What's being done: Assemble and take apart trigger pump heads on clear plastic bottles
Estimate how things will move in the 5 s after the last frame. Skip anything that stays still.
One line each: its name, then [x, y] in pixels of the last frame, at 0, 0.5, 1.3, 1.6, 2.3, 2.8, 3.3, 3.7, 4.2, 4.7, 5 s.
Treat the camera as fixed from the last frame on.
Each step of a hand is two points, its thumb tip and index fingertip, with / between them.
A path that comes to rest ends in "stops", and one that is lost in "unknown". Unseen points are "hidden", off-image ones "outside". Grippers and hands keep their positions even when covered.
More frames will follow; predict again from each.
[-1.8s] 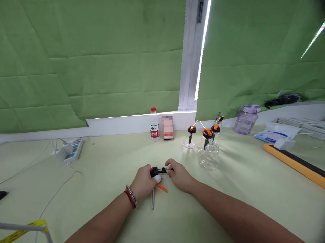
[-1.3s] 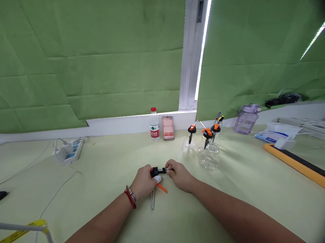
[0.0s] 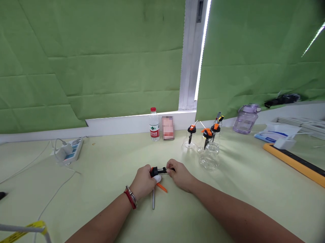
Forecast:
black pump head with metal spout: [154, 171] [154, 171] [155, 171] [155, 171] [154, 171] [155, 170] [152, 169] [149, 166] stops
black pump tube: [167, 170] [167, 170] [167, 169] [167, 170] [167, 169] [168, 169] [169, 169] [182, 165] [183, 166] [185, 163] [187, 161]
orange trigger lever: [162, 188] [162, 187] [162, 187] [162, 187] [162, 187] [162, 187] [158, 186] [156, 182] [154, 180] stops
left hand: [159, 177]/[154, 176] [159, 177]/[155, 176] [159, 176]/[154, 176] [158, 176]/[154, 176] [159, 176]/[154, 176] [158, 177]/[154, 176] [156, 174]/[152, 174] [153, 171]/[149, 171] [151, 169]/[147, 170] stops
right hand: [168, 170]/[166, 169] [168, 170]/[166, 169] [168, 170]/[166, 168] [168, 170]/[166, 168] [168, 170]/[166, 168] [169, 169]/[167, 166] [169, 170]/[169, 169] [181, 167]/[181, 167] [181, 167]/[181, 168] [183, 162]/[185, 164] [185, 159]/[189, 162]

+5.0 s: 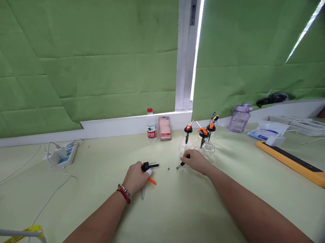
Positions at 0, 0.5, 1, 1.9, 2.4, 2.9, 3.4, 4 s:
black pump head with metal spout: [145, 166] [145, 166] [145, 166] [146, 166] [145, 165] [151, 166] [159, 175] [168, 201]
black pump tube: [184, 161] [185, 160] [181, 169] [178, 165] stops
orange trigger lever: [152, 181] [152, 181] [152, 181] [152, 181] [151, 180] [150, 184] [153, 191] [152, 215]
metal piston rod: [152, 163] [152, 163] [153, 163] [153, 163] [152, 162] [159, 166] [166, 176] [169, 185]
left hand: [149, 170]/[145, 171] [149, 170]/[145, 171] [149, 170]/[145, 171] [149, 170]/[145, 171] [148, 169]/[144, 171] [151, 172]/[151, 171] [159, 181]/[161, 179] [164, 209]/[167, 208]
right hand: [183, 159]/[186, 162] [186, 157]/[187, 159] [182, 173]/[181, 168] [175, 169]/[173, 162] [164, 179]/[159, 175] [168, 167]/[163, 163] [171, 179]/[173, 187] [164, 177]/[169, 181]

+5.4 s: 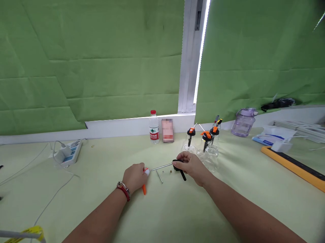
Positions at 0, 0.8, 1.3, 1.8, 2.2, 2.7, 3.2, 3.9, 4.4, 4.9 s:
black pump head with metal spout: [177, 165] [150, 168] [125, 165] [127, 166] [127, 167] [122, 168] stops
clear plastic bottle: [210, 159] [210, 159] [214, 161] [228, 161] [233, 156] stops
orange trigger lever: [144, 185] [146, 179] [146, 179] [146, 179] [146, 179] [146, 179] hidden hidden hidden hidden
black pump head with orange trigger: [207, 136] [207, 136] [207, 136] [207, 136] [207, 135] [209, 138] [193, 152] [153, 183] [149, 190] [149, 190]
clear plastic bottle: [204, 151] [204, 151] [204, 151] [204, 151] [203, 152] [206, 153] [193, 176] [153, 222] stops
left hand: [147, 171]/[143, 175] [155, 168]/[155, 165] [128, 164]/[123, 167] [130, 164]/[127, 168] [131, 164]/[128, 167] [131, 160]/[127, 163] [165, 185]/[162, 161] [151, 191]/[164, 179] [161, 187]/[164, 180] [161, 187]/[163, 181]
right hand: [173, 162]/[178, 159] [173, 162]/[175, 155] [208, 150]/[211, 151] [218, 148]/[223, 149] [207, 144]/[204, 133] [204, 144]/[205, 137] [188, 159]/[183, 147] [174, 162]/[177, 177] [172, 170]/[175, 180] [171, 176]/[172, 176]

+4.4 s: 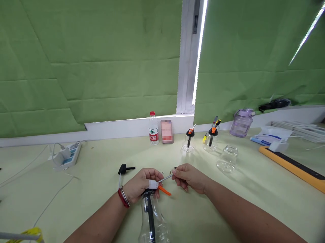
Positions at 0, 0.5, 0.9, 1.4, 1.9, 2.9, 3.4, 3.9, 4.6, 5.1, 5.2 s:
black pump head with orange trigger: [149, 190] [149, 191] [149, 191] [148, 190] [147, 186] [146, 184] [146, 184] [145, 183] [143, 174] [150, 176] [148, 175]
clear plastic bottle: [153, 224] [152, 223] [151, 224] [151, 224] [145, 224] [143, 222] [148, 222] [151, 219] [164, 183] [170, 178] [167, 177]
left hand: [161, 188]/[164, 180] [161, 188]/[162, 182] [161, 188]/[162, 182] [159, 187]/[160, 180] [156, 182]/[160, 178] [155, 180]/[160, 171] [155, 180]/[158, 171] [153, 176]/[156, 169] [146, 162]/[141, 161] [153, 163]/[152, 166] [151, 162]/[151, 167]
right hand: [172, 171]/[175, 181] [171, 177]/[172, 177] [171, 175]/[173, 177] [174, 176]/[173, 174] [174, 171]/[174, 176] [175, 172]/[173, 173] [175, 170]/[175, 167] [172, 177]/[170, 178] [174, 165]/[165, 175] [180, 156]/[173, 163] [174, 164]/[169, 166]

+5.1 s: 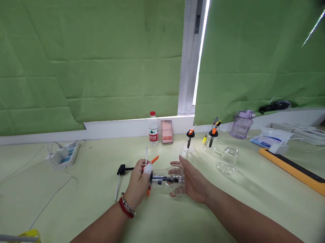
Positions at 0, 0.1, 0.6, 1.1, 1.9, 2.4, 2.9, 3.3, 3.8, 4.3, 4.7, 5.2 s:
black pump head with orange trigger: [149, 177] [148, 176] [147, 177] [152, 167] [151, 174] [151, 176] [151, 176] [146, 171] [146, 171] [146, 171] [163, 189] [164, 178]
clear plastic bottle: [170, 180] [167, 178] [167, 179] [178, 168] [171, 167] [173, 172] [173, 173] [184, 158] [207, 158] [215, 161] stops
left hand: [152, 163]/[152, 167] [150, 163]/[150, 168] [150, 163]/[149, 172] [158, 177]/[153, 152] [155, 163]/[153, 174] [155, 162]/[154, 174] [156, 163]/[153, 173] [148, 159]/[148, 168] [148, 159]/[147, 169] [149, 160]/[148, 169] [171, 199]/[169, 176] [169, 187]/[167, 170]
right hand: [180, 157]/[173, 164] [174, 165]/[169, 167] [178, 189]/[162, 175] [186, 164]/[176, 159] [179, 169]/[176, 148] [180, 164]/[173, 155] [176, 188]/[171, 155] [192, 165]/[180, 155] [202, 165]/[212, 151] [208, 166]/[231, 150] [194, 169]/[179, 177] [184, 170]/[184, 177]

